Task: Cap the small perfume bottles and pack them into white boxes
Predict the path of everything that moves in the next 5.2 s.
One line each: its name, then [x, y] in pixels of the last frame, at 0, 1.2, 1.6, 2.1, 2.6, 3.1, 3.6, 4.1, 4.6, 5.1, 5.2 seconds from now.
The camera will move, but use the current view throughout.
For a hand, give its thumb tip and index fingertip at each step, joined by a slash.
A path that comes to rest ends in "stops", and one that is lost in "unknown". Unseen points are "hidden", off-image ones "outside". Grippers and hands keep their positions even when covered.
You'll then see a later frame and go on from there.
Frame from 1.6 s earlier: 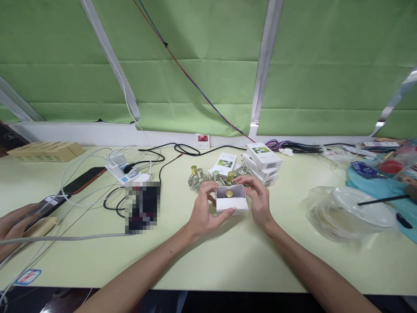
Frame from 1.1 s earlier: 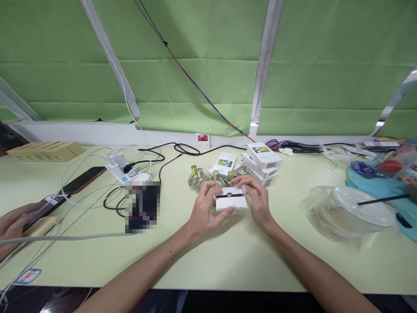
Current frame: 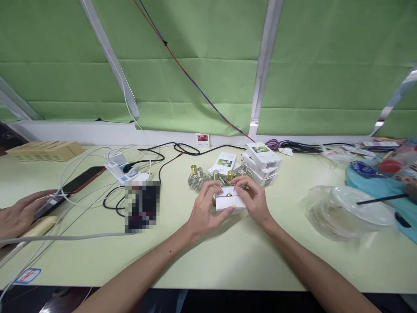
left hand: [232, 206]/[224, 195] [223, 195]/[219, 196] [221, 194]/[219, 196] [223, 194]/[220, 196] [223, 194]/[219, 197] [222, 194]/[219, 197] [223, 196]/[220, 197] [225, 198]/[219, 200] [234, 218]/[232, 208] stops
right hand: [238, 188]/[236, 192] [240, 186]/[233, 195] [239, 188]/[235, 195] [240, 186]/[237, 191] [242, 186]/[239, 189] [242, 186]/[239, 188] [242, 187]/[238, 189] [239, 185]/[235, 185] [239, 183]/[234, 182] stops

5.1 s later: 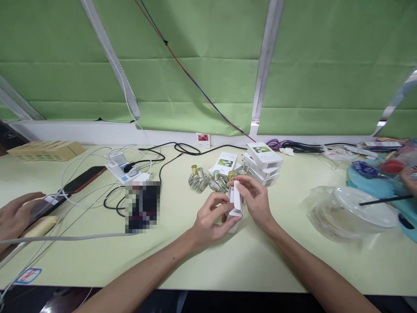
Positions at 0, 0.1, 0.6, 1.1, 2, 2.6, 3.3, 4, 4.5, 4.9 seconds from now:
left hand: [237, 216]/[236, 209] [237, 216]/[235, 210] [238, 217]/[234, 211] [237, 217]/[233, 202] [237, 216]/[235, 204] stops

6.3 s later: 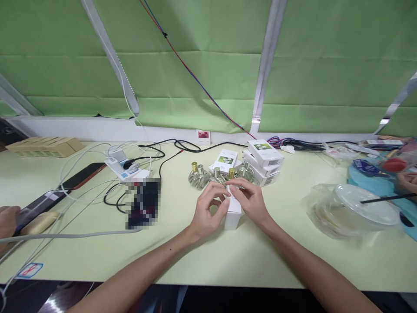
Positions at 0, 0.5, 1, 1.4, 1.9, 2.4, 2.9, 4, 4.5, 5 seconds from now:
white perfume box with red picture: [233, 210] [233, 209] [232, 209] [232, 208] [231, 207] [234, 205] [233, 204] [232, 199] [216, 192] [217, 195]
left hand: [229, 200]/[231, 198] [229, 201]/[230, 196] [229, 200]/[229, 197] [229, 200]/[231, 200] [220, 197]/[230, 193] [225, 202]/[234, 192] [224, 201]/[233, 192] [229, 198]/[226, 198] [219, 189]/[218, 192] [213, 191]/[218, 194]
right hand: [231, 188]/[225, 187] [230, 188]/[224, 187] [229, 188]/[224, 187] [229, 189]/[226, 186] [233, 183]/[228, 183] [242, 178]/[229, 182] [244, 179]/[233, 183] [245, 179]/[234, 185] [236, 185]/[227, 186] [229, 192]/[221, 189]

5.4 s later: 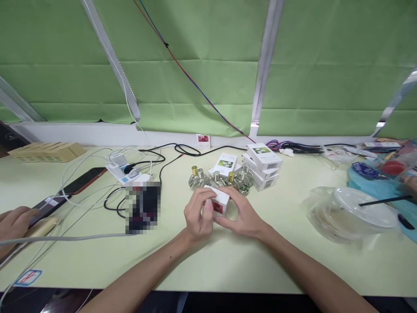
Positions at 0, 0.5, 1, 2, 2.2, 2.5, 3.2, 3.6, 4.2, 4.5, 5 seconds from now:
white perfume box with red picture: [218, 201] [219, 199] [218, 199] [171, 170] [178, 167] [184, 167] [183, 168] [187, 166] [190, 166] [194, 165] [196, 164]
left hand: [207, 201]/[216, 198] [221, 197]/[219, 195] [224, 198]/[216, 191] [179, 165]/[166, 168] [186, 163]/[174, 165] [184, 164]/[177, 165] [184, 178]/[173, 167] [185, 176]/[180, 165] [186, 177]/[184, 173] [186, 177]/[188, 172] [186, 175]/[188, 170]
right hand: [216, 217]/[215, 194] [219, 208]/[216, 191] [223, 208]/[219, 188] [220, 204]/[218, 192] [220, 203]/[218, 193] [220, 202]/[218, 193] [220, 203]/[218, 195] [220, 203]/[218, 196] [220, 203]/[217, 196] [220, 203]/[218, 197] [223, 199]/[220, 198]

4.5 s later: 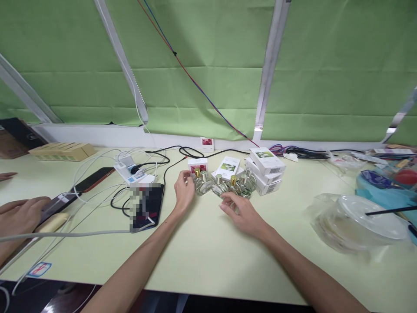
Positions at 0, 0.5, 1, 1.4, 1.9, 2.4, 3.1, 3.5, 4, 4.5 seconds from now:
left hand: [190, 178]/[192, 174] [189, 177]/[192, 172] [213, 186]/[214, 182] [225, 200]/[231, 194] [223, 199]/[230, 192] [221, 199]/[226, 197] [221, 197]/[222, 202] [220, 192]/[218, 193] [218, 193]/[213, 177] [219, 196]/[219, 177]
right hand: [222, 206]/[220, 200] [224, 202]/[222, 200] [239, 189]/[237, 183] [235, 194]/[230, 175] [240, 194]/[231, 176] [238, 193]/[231, 177] [238, 193]/[230, 180] [235, 195]/[231, 180] stops

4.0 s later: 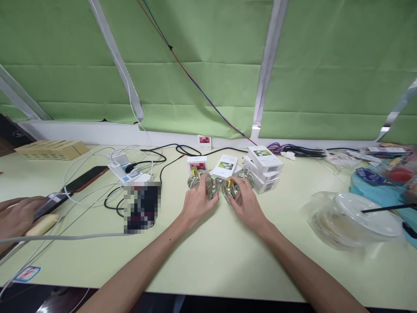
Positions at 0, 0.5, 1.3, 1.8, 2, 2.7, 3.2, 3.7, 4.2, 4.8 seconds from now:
uncapped glass perfume bottle: [245, 175] [245, 175] [245, 175] [243, 182] [243, 183] [242, 184] [240, 186] stops
left hand: [215, 192]/[210, 176] [216, 195]/[217, 176] [214, 194]/[215, 179] [222, 197]/[218, 177] [223, 200]/[222, 180] [226, 206]/[233, 197] [197, 178]/[199, 167] [193, 179]/[200, 167] [190, 174]/[193, 171] [190, 173]/[184, 177]
right hand: [231, 196]/[229, 179] [232, 195]/[229, 178] [231, 199]/[228, 179] [255, 185]/[249, 175] [256, 187]/[249, 174] [252, 190]/[248, 176] [248, 192]/[245, 177] [246, 192]/[243, 178] stops

